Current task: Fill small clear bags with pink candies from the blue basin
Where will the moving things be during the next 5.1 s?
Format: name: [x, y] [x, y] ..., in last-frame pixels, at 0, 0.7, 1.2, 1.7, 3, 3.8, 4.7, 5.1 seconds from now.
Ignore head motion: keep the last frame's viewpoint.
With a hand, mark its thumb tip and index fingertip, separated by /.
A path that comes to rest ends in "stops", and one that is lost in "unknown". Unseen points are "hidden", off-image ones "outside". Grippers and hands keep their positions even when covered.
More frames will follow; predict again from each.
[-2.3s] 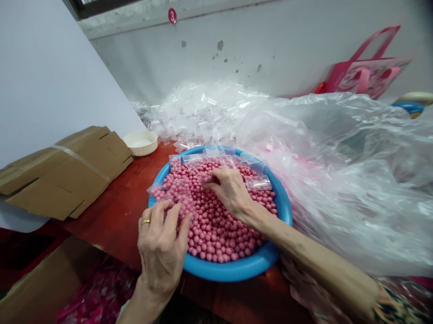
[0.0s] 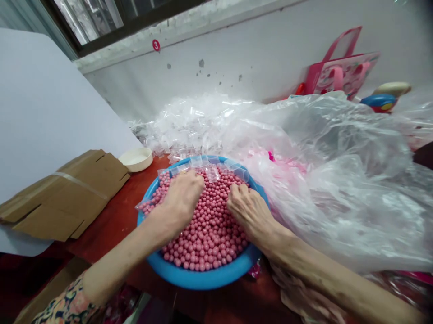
small clear candy bag: hidden hidden [228, 191] [231, 192] [226, 212] [223, 211] [232, 199] [235, 198]
small clear candy bag: hidden hidden [203, 183] [216, 199] [202, 210] [196, 212] [211, 213] [214, 213]
small clear candy bag: [212, 173] [212, 183] hidden hidden hidden [202, 197] stops
left hand: [192, 188]/[198, 193] [203, 201]/[206, 207] [220, 195]/[215, 199] [222, 207]/[213, 198] [209, 211]/[206, 204] [202, 216]/[194, 202] [220, 223]/[221, 216] [217, 220]/[211, 205]
right hand: [239, 200]/[233, 204] [240, 202]/[233, 203] [233, 197]/[230, 201] [232, 196]/[236, 204] [226, 209]/[231, 216] [223, 213]/[234, 222] [233, 204]/[231, 203] [235, 202]/[232, 200]

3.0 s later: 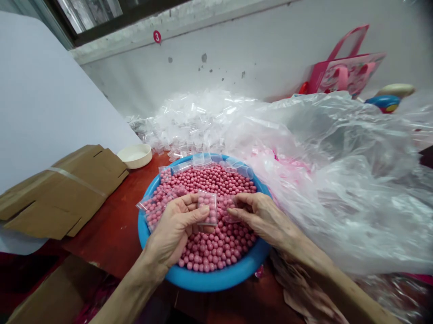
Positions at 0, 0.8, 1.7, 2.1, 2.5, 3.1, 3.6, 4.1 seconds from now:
small clear candy bag: [231, 211] [229, 210] [239, 198] [241, 197] [238, 199] [241, 197] stops
small clear candy bag: [208, 209] [202, 211] [216, 212] [220, 213] [213, 208] [236, 223] [232, 224] [223, 218]
left hand: [216, 210]/[212, 203] [209, 215]/[200, 200] [225, 222]/[226, 215] [224, 219]/[216, 203] [217, 216]/[217, 195] [228, 233]/[242, 235] [235, 234]/[238, 214] [230, 226]/[225, 206]
right hand: [231, 208]/[236, 215] [229, 212]/[241, 222] [239, 203]/[237, 202] [241, 201]/[238, 198] [238, 203]/[236, 199] [241, 202]/[238, 198] stops

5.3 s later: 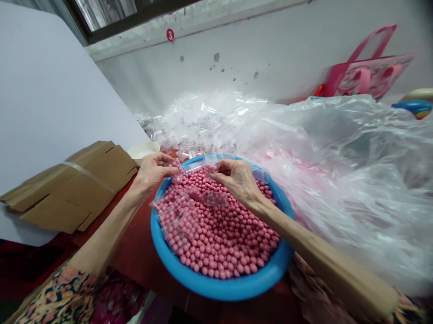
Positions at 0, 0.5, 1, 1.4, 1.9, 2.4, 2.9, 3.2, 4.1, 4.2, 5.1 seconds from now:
small clear candy bag: [211, 172] [194, 180] [195, 182] [194, 183] [196, 184] hidden hidden hidden hidden hidden hidden
small clear candy bag: [177, 169] [179, 178] [180, 177] [180, 176] [180, 178] [179, 180] hidden hidden hidden hidden hidden
small clear candy bag: [216, 199] hidden hidden hidden hidden [213, 200] [241, 212] [225, 217] hidden hidden hidden
left hand: [183, 169]/[175, 163] [183, 182]/[180, 178] [178, 173]/[177, 175] [179, 171]/[177, 170] [176, 174]/[176, 175] [174, 179]/[174, 181] [182, 170]/[184, 171] [192, 178]/[195, 178] [203, 166]/[206, 154] [207, 170]/[218, 158] [241, 163]/[249, 168]
right hand: [212, 173]/[217, 178] [200, 185]/[202, 186] [203, 187]/[201, 191] [204, 188]/[200, 191] [204, 187]/[200, 188] [221, 203]/[226, 208] [247, 214]/[245, 222] [230, 216]/[232, 225] [230, 221]/[230, 231] [229, 215]/[232, 229] [237, 220]/[230, 228]

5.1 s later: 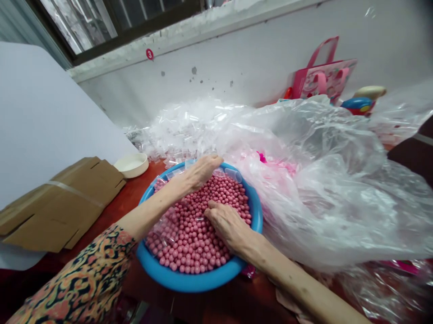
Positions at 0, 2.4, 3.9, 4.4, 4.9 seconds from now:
small clear candy bag: [218, 169] [201, 199] hidden hidden hidden
small clear candy bag: hidden [231, 175] [227, 174] [218, 190] [216, 188]
left hand: [214, 167]/[222, 170] [206, 203]/[206, 194] [189, 178]/[201, 180] [216, 175]/[225, 176] [199, 223]/[196, 224]
right hand: [214, 218]/[209, 227] [218, 200]/[219, 206] [236, 184]/[229, 182] [222, 200]/[215, 194] [221, 194]/[216, 194]

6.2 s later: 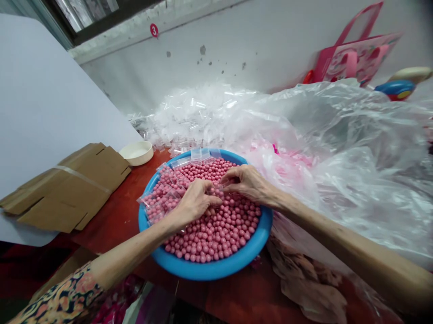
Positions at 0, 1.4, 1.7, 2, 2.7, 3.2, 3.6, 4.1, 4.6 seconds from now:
small clear candy bag: [221, 186] hidden [219, 181] [218, 178] [218, 188] [200, 170] [197, 175] hidden hidden
small clear candy bag: [214, 192] [206, 194] [208, 197] [203, 194] [194, 184] [189, 173] [190, 177] hidden hidden
left hand: [218, 202]/[216, 202] [207, 204]/[199, 205] [210, 209]/[203, 209] [207, 203]/[199, 207] [200, 187]/[200, 177] [196, 177]/[195, 176] [193, 185]/[195, 180] [198, 185]/[187, 180] unknown
right hand: [226, 185]/[224, 187] [233, 186]/[228, 192] [221, 187]/[220, 192] [219, 181]/[228, 187] [209, 188]/[222, 194] [200, 172]/[199, 175] [200, 176]/[194, 178] [215, 156]/[214, 157] [224, 188]/[221, 195]

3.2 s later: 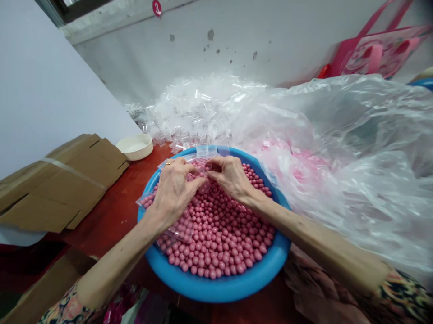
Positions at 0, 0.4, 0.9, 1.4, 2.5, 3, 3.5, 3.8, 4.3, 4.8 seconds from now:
small clear candy bag: [223, 151] [223, 151] [221, 153] hidden [233, 193] [245, 193] [245, 193] [244, 192] [243, 192] [247, 190]
small clear candy bag: [202, 151] [202, 151] [202, 151] hidden [228, 200] [230, 204] [227, 216] [225, 222] [237, 217] [247, 212]
left hand: [204, 178]/[202, 176] [200, 186]/[201, 180] [205, 186]/[192, 179] unknown
right hand: [208, 172]/[206, 175] [207, 175]/[200, 178] [223, 153]/[221, 154] [233, 190]/[228, 197] [240, 194]/[238, 202] [242, 198]/[238, 199] [245, 193]/[242, 196] [245, 196]/[241, 193] [244, 196]/[242, 195] [247, 193]/[243, 187]

